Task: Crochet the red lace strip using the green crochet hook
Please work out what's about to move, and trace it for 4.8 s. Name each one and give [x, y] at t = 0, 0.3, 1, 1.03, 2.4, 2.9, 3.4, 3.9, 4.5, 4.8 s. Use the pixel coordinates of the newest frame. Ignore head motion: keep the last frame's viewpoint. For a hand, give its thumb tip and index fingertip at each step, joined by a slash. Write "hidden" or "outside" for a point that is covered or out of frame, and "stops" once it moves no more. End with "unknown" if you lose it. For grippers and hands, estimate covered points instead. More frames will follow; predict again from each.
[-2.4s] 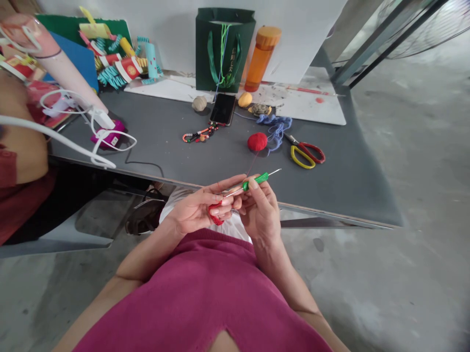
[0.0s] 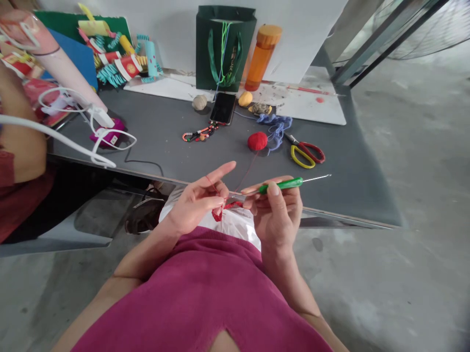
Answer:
green crochet hook: [281, 186] [282, 187] [290, 194] [292, 195] [270, 200] [269, 201] [268, 201] stops
red lace strip: [222, 209] [227, 203] [231, 200] [231, 200] [225, 199] [221, 200] stops
left hand: [227, 201]/[236, 166] [229, 203]/[236, 161] [228, 196]/[226, 158] [228, 196]/[226, 159] [228, 194]/[225, 160] [224, 186]/[221, 160] [224, 186]/[220, 159] [222, 185]/[218, 159] stops
right hand: [269, 181]/[269, 189] [269, 182]/[266, 190] [276, 188]/[274, 193] [277, 190]/[276, 194] [254, 193]/[256, 196] [252, 195]/[256, 199] stops

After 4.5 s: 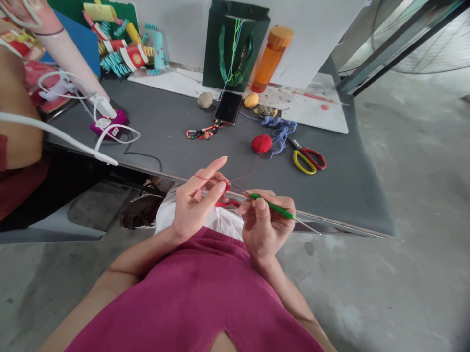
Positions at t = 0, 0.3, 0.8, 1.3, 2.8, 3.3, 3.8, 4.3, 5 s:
green crochet hook: [272, 205] [271, 206] [270, 209] [272, 203] [274, 204] [261, 196] [269, 201] [263, 147] [267, 92]
red lace strip: [226, 203] [226, 203] [226, 204] [226, 202] [218, 209] [229, 205] [231, 203] [222, 194] [233, 152]
left hand: [226, 185]/[226, 158] [227, 184]/[226, 159] [227, 186]/[227, 160] [230, 186]/[228, 160] [225, 197]/[242, 179] [237, 199]/[235, 157] [237, 205]/[242, 161] [248, 156]/[231, 108] [252, 83]/[234, 68]
right hand: [256, 199]/[261, 202] [255, 199]/[260, 202] [254, 201]/[256, 203] [257, 196]/[257, 200] [261, 199]/[260, 205] [255, 192]/[254, 197] [262, 195]/[260, 200] [255, 137]/[254, 148] [263, 79]/[258, 95]

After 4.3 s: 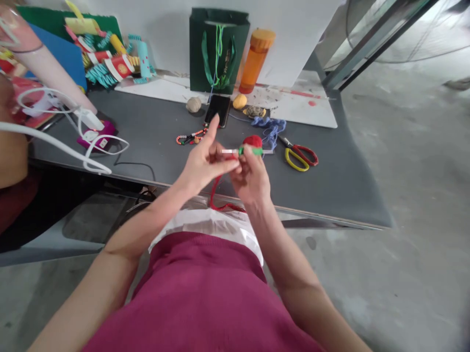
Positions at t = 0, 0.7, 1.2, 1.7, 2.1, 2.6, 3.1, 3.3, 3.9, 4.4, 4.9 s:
green crochet hook: [250, 152] [251, 95] [247, 101] [246, 103] [242, 105] [242, 105] [251, 106] [255, 105] [268, 52] [259, 72] [251, 101]
red lace strip: [214, 200] [222, 158] [220, 155] [218, 155] [221, 159] [218, 168] [221, 164] [226, 159] [238, 100] [220, 129] [215, 146]
left hand: [236, 162]/[216, 114] [235, 88]/[218, 74] [232, 106]/[209, 79] [234, 108]/[215, 82] [232, 110]/[221, 83] [230, 110]/[232, 101] [234, 99]/[227, 91] [239, 98]/[232, 91] [250, 36]/[248, 18] [243, 65]/[230, 57] [235, 100]/[223, 93]
right hand: [241, 143]/[242, 153] [245, 84]/[243, 99] [238, 92]/[237, 106] [233, 97]/[235, 107] [230, 99]/[234, 110] [230, 97]/[236, 108] [237, 98]/[241, 106] [241, 98]/[245, 107] [249, 44]/[253, 56] [245, 62]/[248, 78] [241, 92]/[243, 107]

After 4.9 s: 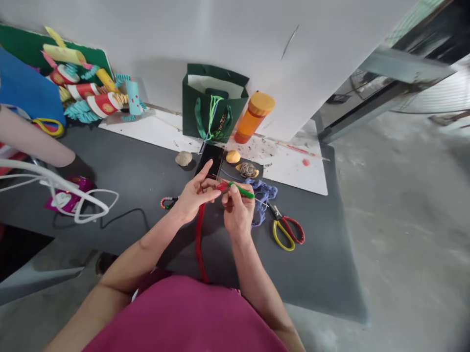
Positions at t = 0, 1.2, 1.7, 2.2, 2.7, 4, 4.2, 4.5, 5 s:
green crochet hook: [242, 191] [245, 192] [242, 194] [248, 191] [257, 194] [258, 197] [255, 192] [246, 196] [244, 199]
red lace strip: [198, 237] [204, 232] [202, 236] [202, 236] [202, 235] [207, 233] stops
left hand: [224, 192]/[214, 160] [220, 191]/[212, 163] [221, 192]/[207, 164] [221, 192]/[205, 164] [221, 193]/[208, 164] [221, 193]/[212, 169] [222, 194]/[216, 168] [224, 195]/[218, 166] [224, 195]/[220, 171]
right hand: [231, 184]/[233, 189] [234, 188]/[237, 192] [230, 190]/[234, 194] [239, 187]/[237, 192] [243, 192]/[243, 195] [245, 195]/[244, 196] [245, 189]/[241, 194] [232, 192]/[230, 194] [231, 194]/[229, 194]

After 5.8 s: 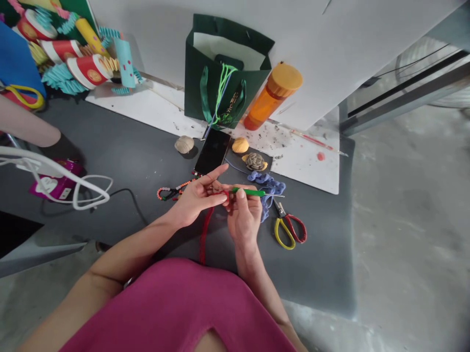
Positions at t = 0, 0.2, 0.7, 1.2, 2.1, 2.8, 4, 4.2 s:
green crochet hook: [248, 192] [250, 190] [248, 190] [249, 191] [257, 190] [247, 205] [256, 195] [245, 208]
left hand: [228, 199]/[230, 167] [228, 196]/[228, 164] [226, 193]/[219, 158] [224, 192]/[210, 154] [225, 191]/[224, 165] [220, 187]/[219, 162] [231, 195]/[229, 165] [229, 193]/[223, 161]
right hand: [239, 187]/[237, 191] [240, 187]/[237, 188] [238, 185]/[237, 188] [238, 186]/[236, 188] [249, 186]/[243, 191] [234, 199]/[228, 195] [243, 189]/[238, 190] [232, 194]/[229, 193]

